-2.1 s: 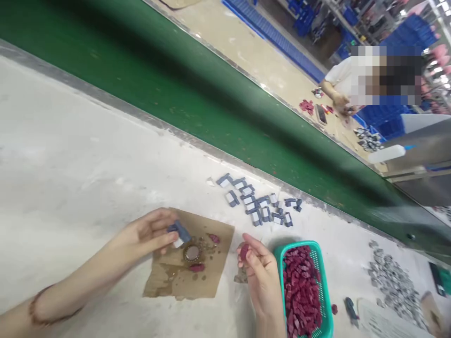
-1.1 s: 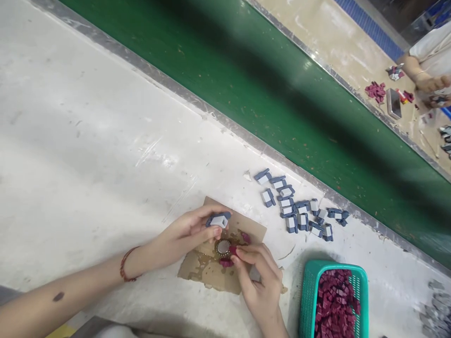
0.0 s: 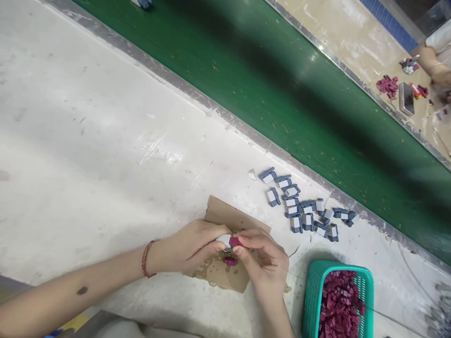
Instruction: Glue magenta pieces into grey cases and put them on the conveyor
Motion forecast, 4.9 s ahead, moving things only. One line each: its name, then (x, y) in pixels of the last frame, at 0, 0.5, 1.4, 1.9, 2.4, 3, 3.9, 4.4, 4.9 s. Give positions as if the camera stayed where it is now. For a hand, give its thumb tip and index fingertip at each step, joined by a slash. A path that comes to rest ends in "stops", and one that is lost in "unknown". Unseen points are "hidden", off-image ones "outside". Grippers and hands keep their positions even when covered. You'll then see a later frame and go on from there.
grey and blue case: (224, 240) (278, 233) (398, 217) stops
grey and blue case: (143, 3) (143, 3) (143, 3) (143, 3) (220, 50) (234, 184) (230, 231) (232, 245) (231, 252)
magenta plastic piece: (235, 241) (297, 294) (347, 150) stops
magenta plastic piece: hidden hidden hidden (342, 297) (302, 278) (231, 260) (246, 251) (242, 248) (241, 254)
right hand: (236, 245)/(236, 245) (245, 275)/(236, 268) (333, 290)/(325, 283) (353, 305)/(339, 288) (305, 281)/(299, 276) (234, 258)/(224, 263) (249, 251)/(241, 251) (250, 249)/(241, 247) (241, 256)/(231, 254)

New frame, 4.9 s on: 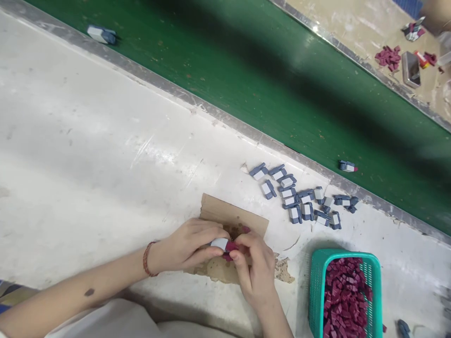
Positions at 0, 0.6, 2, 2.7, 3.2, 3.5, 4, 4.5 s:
grey and blue case: (220, 245) (222, 224) (399, 188) stops
grey and blue case: (101, 35) hidden (196, 147) (208, 223) (203, 218) (210, 224) (209, 230) (208, 234)
magenta plastic piece: (232, 247) (221, 219) (398, 179) stops
magenta plastic piece: hidden hidden (255, 248) (219, 239) (228, 241) (235, 240) (220, 237) (213, 239)
left hand: (222, 248)/(229, 246) (211, 224)/(237, 208) (204, 137)/(207, 153) (214, 225)/(222, 219) (213, 223)/(208, 216) (216, 235)/(221, 223) (213, 236)/(227, 226) (217, 239)/(230, 233)
right hand: (234, 248)/(226, 247) (341, 276)/(325, 277) (258, 236)/(258, 249) (224, 242)/(219, 259) (237, 236)/(234, 250) (248, 233)/(249, 251) (237, 238)/(235, 240) (225, 241)/(220, 245)

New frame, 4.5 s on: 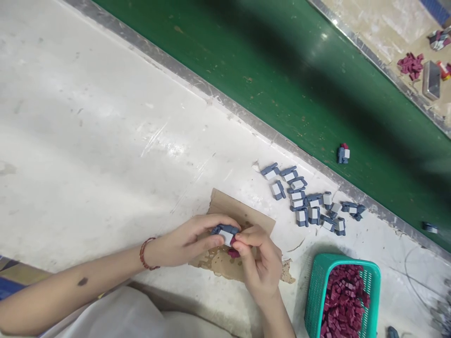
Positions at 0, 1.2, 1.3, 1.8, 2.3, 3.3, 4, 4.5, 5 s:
grey and blue case: (225, 234) (288, 109) (295, 109) (433, 213) stops
grey and blue case: (271, 171) (271, 171) (271, 171) (271, 171) (229, 223) (226, 230) (229, 241) (227, 248) (228, 193)
magenta plastic piece: (234, 241) (290, 111) (293, 110) (424, 202) stops
magenta plastic piece: hidden hidden hidden (345, 292) (251, 250) (253, 250) (239, 246) (237, 252) (245, 195)
left hand: (229, 238)/(240, 233) (279, 113)/(274, 100) (282, 123)/(282, 107) (276, 188)/(273, 184) (243, 237)/(242, 224) (226, 236)/(235, 222) (230, 251)/(239, 239) (229, 251)/(240, 246) (239, 203)/(241, 186)
right hand: (236, 240)/(232, 244) (336, 285)/(324, 272) (337, 286)/(325, 276) (356, 297)/(346, 284) (253, 254)/(247, 267) (261, 248)/(256, 250) (246, 246)/(242, 250) (240, 256)/(234, 258) (347, 286)/(336, 276)

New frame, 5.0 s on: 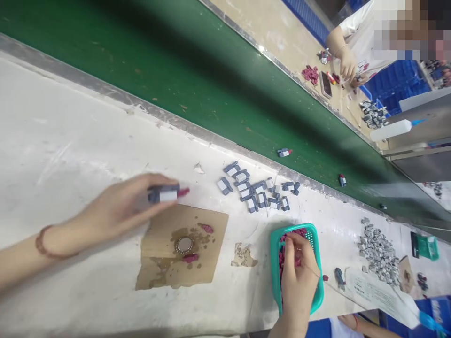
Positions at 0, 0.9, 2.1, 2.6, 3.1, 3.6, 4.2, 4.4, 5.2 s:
grey and blue case: (164, 193) (312, 178) stops
grey and blue case: (232, 169) (234, 169) (163, 219) (161, 220) (169, 234) (169, 238) (167, 238) (166, 239) (208, 123)
magenta plastic piece: (183, 192) (290, 163) stops
magenta plastic piece: hidden (279, 240) (167, 241) (164, 234) (178, 238) (166, 242) (167, 242) (170, 244) (219, 124)
left hand: (173, 200)/(178, 185) (233, 175)/(239, 172) (167, 221)/(172, 203) (168, 227)/(170, 213) (174, 239)/(188, 225) (177, 244)/(191, 232) (175, 241)/(189, 235) (175, 244)/(189, 237) (216, 128)/(217, 121)
right hand: (285, 240)/(280, 237) (281, 239)/(280, 235) (183, 237)/(186, 253) (181, 235)/(180, 255) (195, 225)/(207, 241) (184, 232)/(192, 246) (184, 233)/(189, 246) (179, 239)/(181, 249) (279, 244)/(275, 240)

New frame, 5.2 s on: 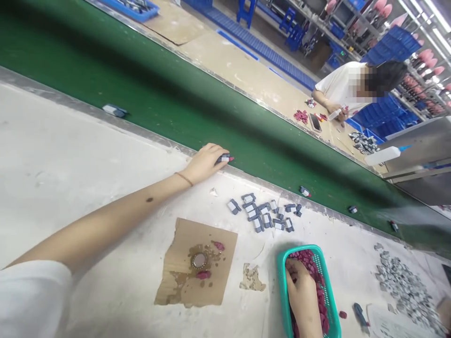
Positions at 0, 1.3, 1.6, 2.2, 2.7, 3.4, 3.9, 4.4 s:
grey and blue case: (223, 159) (316, 202) stops
grey and blue case: hidden (185, 230) (186, 228) (178, 229) (181, 237) (182, 249) (182, 251) (188, 257)
magenta plastic piece: (231, 159) (246, 171) stops
magenta plastic piece: hidden (217, 232) (201, 231) (174, 238) (176, 231) (166, 228) (176, 236) (194, 250)
left hand: (228, 162)/(229, 157) (193, 231)/(198, 228) (193, 229)/(197, 227) (188, 233)/(196, 222) (190, 239)/(196, 245) (193, 256)/(190, 256) (195, 258)/(182, 264) (196, 262)/(189, 266)
right hand: (285, 266)/(281, 262) (229, 240)/(224, 234) (220, 244)/(217, 255) (200, 251)/(193, 268) (214, 240)/(220, 260) (207, 238)/(215, 257) (203, 240)/(204, 259) (202, 248)/(197, 271)

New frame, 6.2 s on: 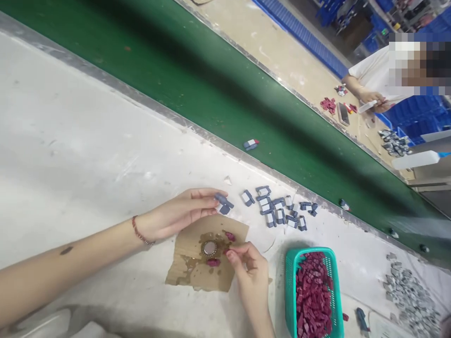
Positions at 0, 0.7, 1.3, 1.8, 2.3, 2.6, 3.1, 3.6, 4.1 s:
grey and blue case: (223, 203) (200, 221) (203, 233) (204, 236) (205, 252) (226, 261) (241, 141) (256, 148) (256, 148)
magenta plastic piece: (230, 250) (203, 241) (217, 238) (208, 233) (215, 252) (239, 265) (249, 143) (264, 149) (264, 149)
magenta plastic piece: hidden hidden hidden hidden hidden hidden hidden (311, 276) (281, 256)
left hand: (221, 202)/(227, 195) (207, 228)/(212, 215) (205, 233)/(213, 233) (205, 237)/(214, 239) (207, 256)/(206, 265) (220, 262)/(225, 262) (237, 136)/(234, 133) (258, 198)/(261, 188) (246, 208)/(247, 203)
right hand: (230, 250)/(228, 255) (211, 247)/(204, 256) (230, 235)/(225, 243) (217, 236)/(212, 240) (224, 252)/(212, 268) (261, 273)/(242, 285) (297, 278)/(290, 270) (313, 278)/(309, 266) (281, 260)/(278, 252)

